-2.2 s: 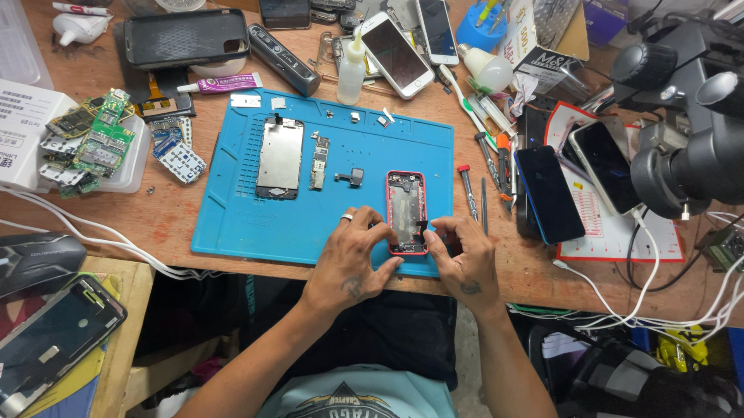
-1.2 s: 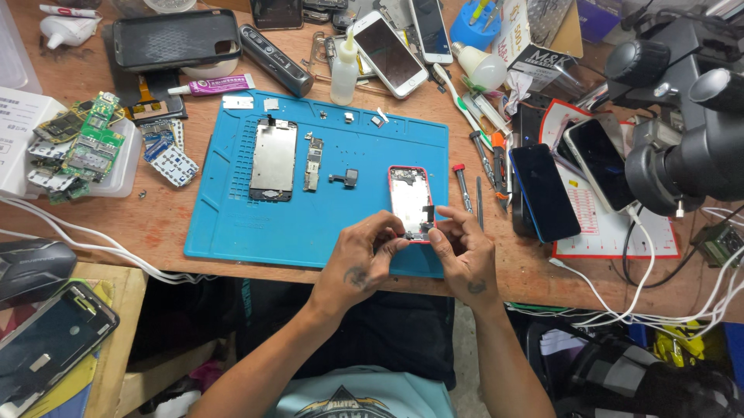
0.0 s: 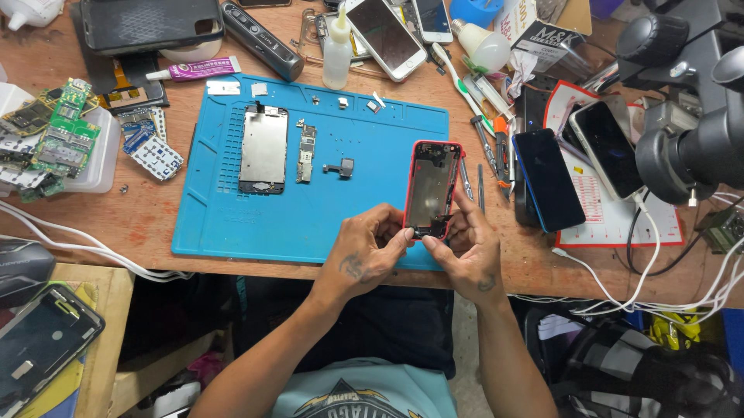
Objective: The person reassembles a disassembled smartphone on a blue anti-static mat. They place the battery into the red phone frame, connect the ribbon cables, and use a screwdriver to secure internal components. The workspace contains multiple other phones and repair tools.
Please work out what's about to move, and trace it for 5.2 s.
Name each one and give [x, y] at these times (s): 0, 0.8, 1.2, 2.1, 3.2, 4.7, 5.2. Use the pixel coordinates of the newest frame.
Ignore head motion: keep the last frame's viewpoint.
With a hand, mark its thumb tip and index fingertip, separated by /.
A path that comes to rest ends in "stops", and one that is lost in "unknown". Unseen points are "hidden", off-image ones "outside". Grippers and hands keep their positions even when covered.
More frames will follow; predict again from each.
red phone frame: [431, 190] [434, 193] [435, 194] [440, 196] [441, 199] [414, 202] [408, 199]
left hand: [410, 230]/[409, 226] [415, 233]/[413, 229] [413, 233]/[412, 230] [414, 236]/[413, 229] [414, 239]/[415, 231] [397, 242]/[394, 200] [396, 237]/[396, 205]
right hand: [427, 239]/[453, 184] [425, 237]/[448, 186] [425, 238]/[450, 186] [423, 243]/[438, 193] [422, 245]/[428, 207] [430, 237]/[449, 183] [433, 237]/[447, 187]

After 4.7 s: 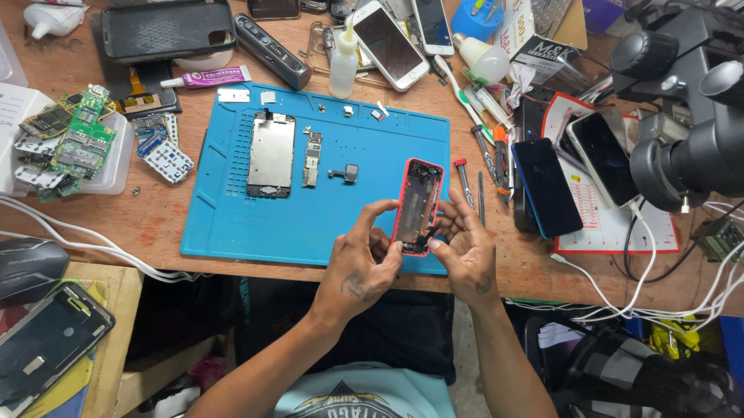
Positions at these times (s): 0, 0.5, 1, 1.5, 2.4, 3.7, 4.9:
red phone frame: [417, 207] [411, 203] [405, 203] stops
left hand: [401, 245]/[397, 204] [399, 240]/[400, 209] [398, 251]/[390, 232] [391, 248]/[386, 233] [389, 248]/[383, 238] [391, 249]/[386, 240] [395, 251]/[394, 240]
right hand: [432, 241]/[451, 189] [435, 241]/[449, 193] [434, 242]/[449, 194] [433, 242]/[445, 202] [404, 253]/[404, 239] [406, 253]/[402, 238] [415, 249]/[421, 236]

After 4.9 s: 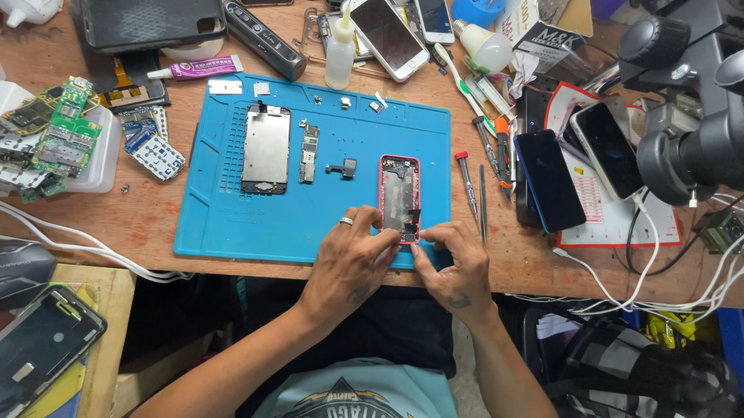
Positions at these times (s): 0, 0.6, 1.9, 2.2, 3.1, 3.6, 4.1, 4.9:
left hand: [396, 249]/[395, 238] [400, 245]/[399, 231] [393, 252]/[410, 236] [394, 251]/[413, 234] [395, 250]/[410, 237] [395, 246]/[401, 214] [390, 247]/[396, 214] [390, 235]/[390, 218]
right hand: [416, 246]/[422, 233] [412, 248]/[415, 239] [422, 246]/[428, 235] [422, 246]/[429, 232] [430, 244]/[435, 233] [432, 242]/[438, 229] [425, 243]/[432, 229] [424, 242]/[430, 229]

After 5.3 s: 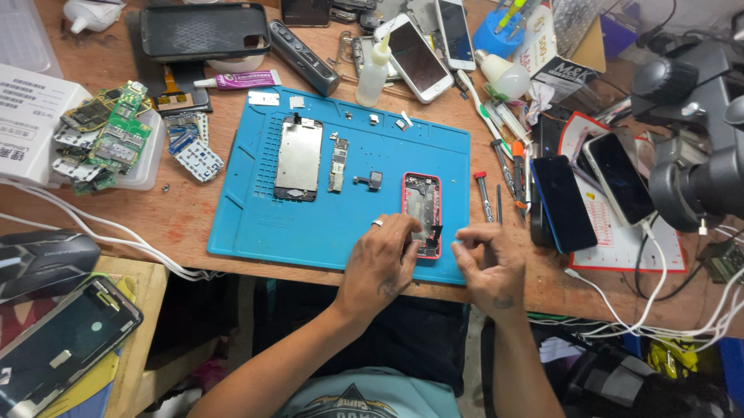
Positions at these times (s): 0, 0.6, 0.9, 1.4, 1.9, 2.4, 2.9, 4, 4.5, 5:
small black speaker module: [373, 180] [373, 180] [377, 180] [403, 169] [454, 241] [440, 248] [437, 245] stops
left hand: [419, 243]/[416, 230] [417, 247]/[413, 240] [414, 246]/[417, 238] [396, 230]/[407, 220] [408, 245]/[415, 232] [422, 244]/[418, 239] stops
right hand: [454, 245]/[461, 233] [384, 196]/[386, 170] [380, 199]/[384, 172] [408, 189]/[412, 167] [455, 255]/[460, 229] [446, 263]/[451, 238] [444, 260]/[448, 234] [439, 258]/[442, 235] stops

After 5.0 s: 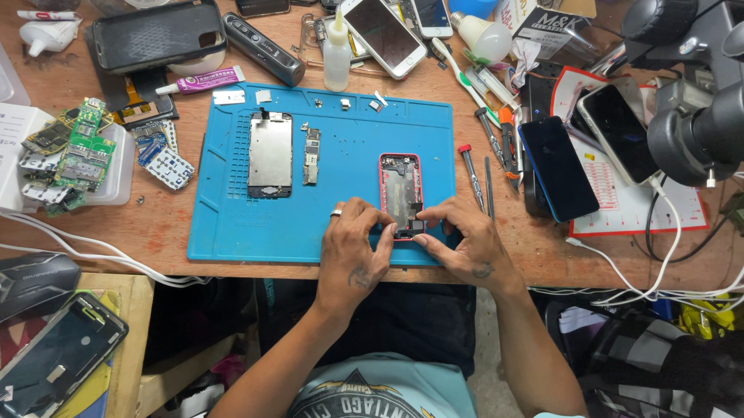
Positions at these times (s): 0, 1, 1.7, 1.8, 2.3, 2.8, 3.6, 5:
left hand: [393, 227]/[388, 226] [392, 228]/[387, 227] [391, 227]/[385, 227] [391, 227]/[386, 227] [392, 227]/[387, 226] [393, 227]/[403, 214] [391, 233]/[410, 216] [396, 245]/[388, 229]

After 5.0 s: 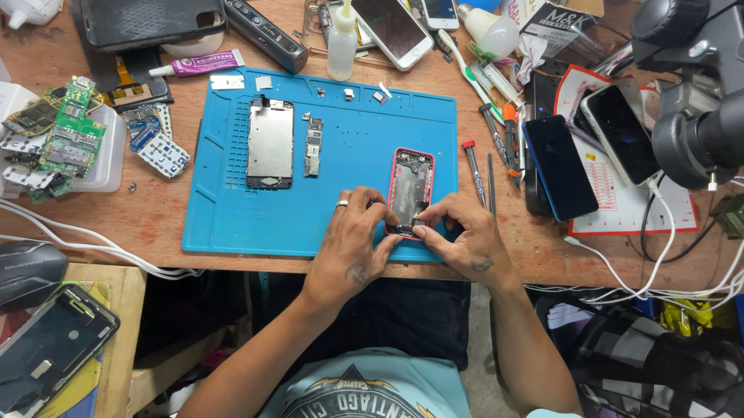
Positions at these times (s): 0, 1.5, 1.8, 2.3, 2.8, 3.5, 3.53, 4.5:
left hand: [399, 241]/[391, 224] [400, 243]/[402, 234] stops

